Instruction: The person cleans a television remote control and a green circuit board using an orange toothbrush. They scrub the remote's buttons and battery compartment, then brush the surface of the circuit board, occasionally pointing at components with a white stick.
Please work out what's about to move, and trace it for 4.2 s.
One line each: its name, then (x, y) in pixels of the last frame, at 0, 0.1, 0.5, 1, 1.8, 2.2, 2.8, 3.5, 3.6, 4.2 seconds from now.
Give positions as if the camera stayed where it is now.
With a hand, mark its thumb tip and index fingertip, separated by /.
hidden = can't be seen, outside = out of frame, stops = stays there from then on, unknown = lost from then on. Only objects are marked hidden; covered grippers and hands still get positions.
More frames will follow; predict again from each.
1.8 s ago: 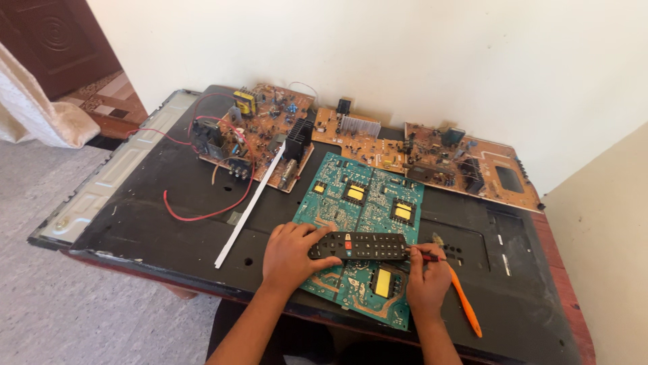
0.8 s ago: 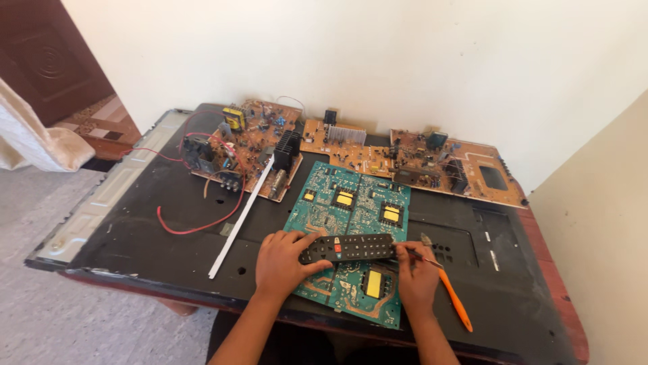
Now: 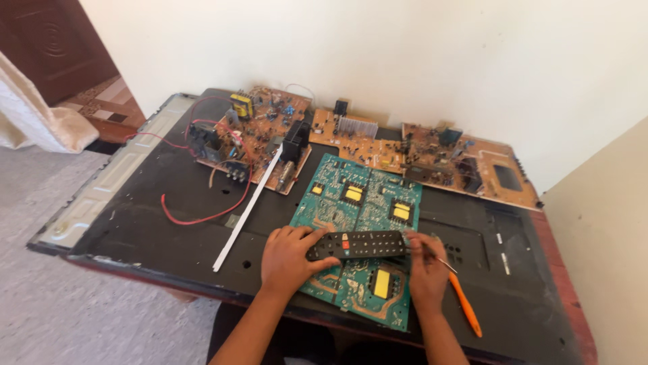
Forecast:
black TV remote control: (344, 245) (344, 245) (345, 248) (343, 248) (339, 233) (318, 207) (323, 243) (351, 247) (353, 248) (356, 249)
small red screwdriver: (436, 258) (443, 260) (423, 261) (417, 260) (439, 239) (434, 226) (420, 234) stops
left hand: (337, 263)/(322, 230) (337, 263)/(321, 230) (336, 266)/(324, 230) (331, 265)/(321, 230) (333, 257)/(313, 223) (301, 206)/(334, 228) (337, 250)/(330, 247) (349, 267)/(351, 232) (349, 268)/(352, 233) (351, 260)/(348, 235)
right hand: (413, 241)/(409, 236) (423, 240)/(419, 234) (408, 240)/(403, 234) (395, 245)/(396, 230) (440, 237)/(428, 237) (419, 236)/(424, 232) (409, 241)/(412, 228) (416, 243)/(432, 227) (414, 242)/(421, 230) (421, 248)/(423, 235)

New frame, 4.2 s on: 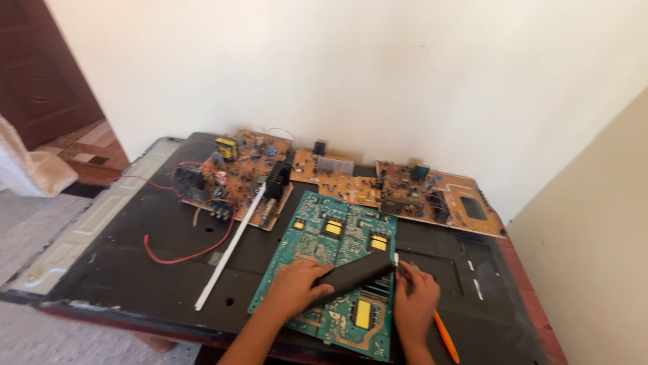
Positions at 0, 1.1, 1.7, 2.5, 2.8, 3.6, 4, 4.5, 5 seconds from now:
orange toothbrush: (439, 323) (472, 333) (478, 320) (367, 325) (395, 318) (342, 311) (412, 306) (402, 312) (365, 308)
small red screwdriver: (398, 268) (404, 291) stops
left hand: (334, 292)/(331, 267) (323, 298)/(313, 266) stops
right hand: (402, 278)/(403, 265) (463, 320)/(459, 291) (497, 354)/(500, 337) (388, 351)/(388, 322) (406, 334)/(407, 312) (363, 339)/(361, 322) (420, 326)/(422, 302) (415, 331)/(416, 306) (379, 333)/(381, 311)

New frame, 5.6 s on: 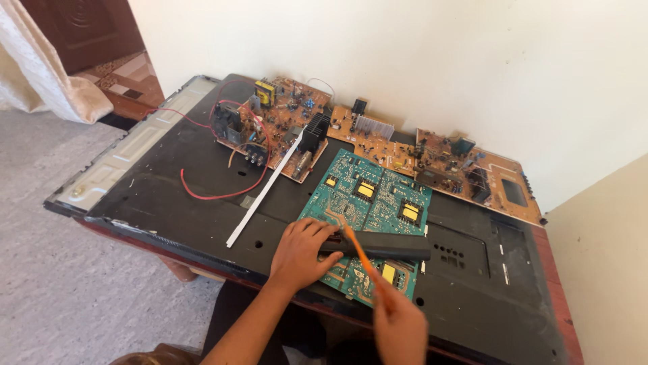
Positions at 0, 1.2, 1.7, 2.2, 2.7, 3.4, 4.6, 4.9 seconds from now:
orange toothbrush: (369, 268) (376, 253) (367, 243) (367, 248) (362, 250) (378, 259) (373, 268) (349, 252)
left hand: (339, 256)/(336, 226) (327, 259)/(318, 224) (326, 261)/(318, 224) (327, 259)/(318, 224) (327, 258)/(317, 224) (326, 259)/(317, 222) (328, 258)/(316, 215) (327, 261)/(310, 211)
right hand: (375, 293)/(378, 271) (397, 266)/(385, 253) (383, 245)/(376, 239) (385, 253)/(379, 246) (380, 256)/(373, 249) (392, 265)/(388, 258) (390, 281)/(385, 267) (360, 260)/(356, 252)

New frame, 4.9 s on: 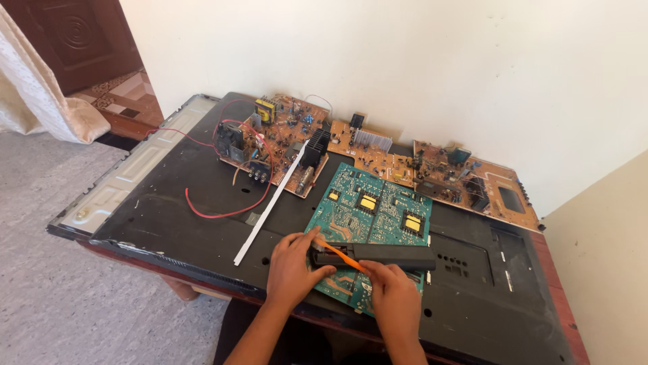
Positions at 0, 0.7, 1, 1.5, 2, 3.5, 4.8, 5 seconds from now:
orange toothbrush: (356, 265) (353, 269) (448, 284) (415, 285) (370, 287) (348, 278) (373, 283) (369, 264)
left hand: (335, 274)/(316, 225) (336, 272)/(319, 232) (335, 272)/(322, 234) stops
right hand: (368, 272)/(364, 264) (365, 286)/(364, 274) (455, 294)/(458, 283) (426, 305)/(427, 292) (387, 307)/(385, 294) (357, 302)/(353, 278) (385, 300)/(381, 280) (385, 271)/(372, 261)

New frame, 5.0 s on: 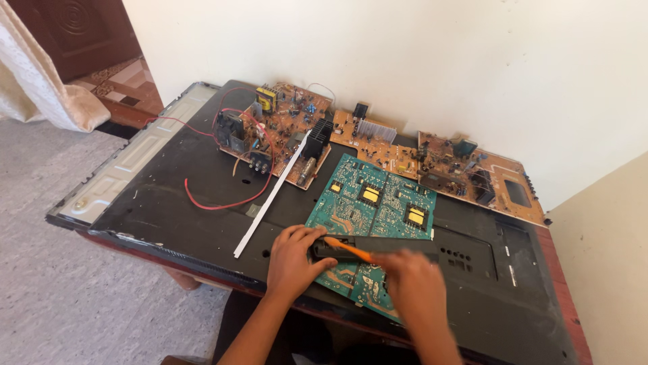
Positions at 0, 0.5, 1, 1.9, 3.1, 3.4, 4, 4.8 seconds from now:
black TV remote control: (373, 250) (373, 250) (374, 250) (374, 249) (373, 247) (371, 241) (369, 233) (392, 229)
orange toothbrush: (371, 258) (382, 227) (398, 239) (366, 273) (394, 269) (419, 256) (381, 206) (404, 220)
left hand: (336, 267)/(323, 230) (336, 267)/(323, 231) (336, 264)/(324, 229) (335, 265)/(323, 228) (334, 266)/(322, 229) (333, 265)/(322, 228) (333, 262)/(324, 226) (335, 262)/(318, 216)
right hand: (387, 264)/(374, 254) (403, 226)/(381, 226) (418, 241)/(406, 235) (381, 286)/(376, 272) (397, 294)/(399, 272) (424, 282)/(436, 252) (380, 267)/(392, 223) (399, 267)/(417, 240)

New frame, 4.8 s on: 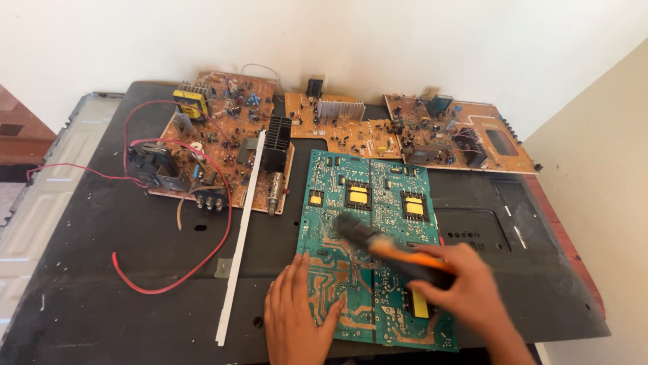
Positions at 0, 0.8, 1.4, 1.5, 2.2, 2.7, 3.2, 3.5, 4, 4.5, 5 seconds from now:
black TV remote control: (400, 255) (535, 239) (554, 257) (554, 257) (554, 257) (527, 235) (453, 222) (412, 251) (456, 294) outside (492, 352)
orange toothbrush: (423, 260) (549, 232) (469, 298) (462, 301) (425, 304) (439, 295) stops
left hand: (338, 302)/(302, 251) (332, 295)/(308, 258) (327, 288)/(303, 258) (330, 289)/(305, 260) (327, 278)/(303, 253) (324, 279)/(300, 251) (485, 312)/(426, 225) (520, 328)/(502, 248) (516, 299)/(491, 229) (432, 353)/(392, 306) outside/(400, 316)
right hand: (412, 285)/(423, 245) (516, 247)/(554, 238) (450, 303)/(450, 290) (444, 305)/(447, 289) (420, 298)/(421, 277) (524, 266)/(543, 251) (499, 260)/(448, 244) (478, 289)/(435, 267) (538, 335)/(478, 320) outside/(485, 345) (430, 339)/(448, 285)

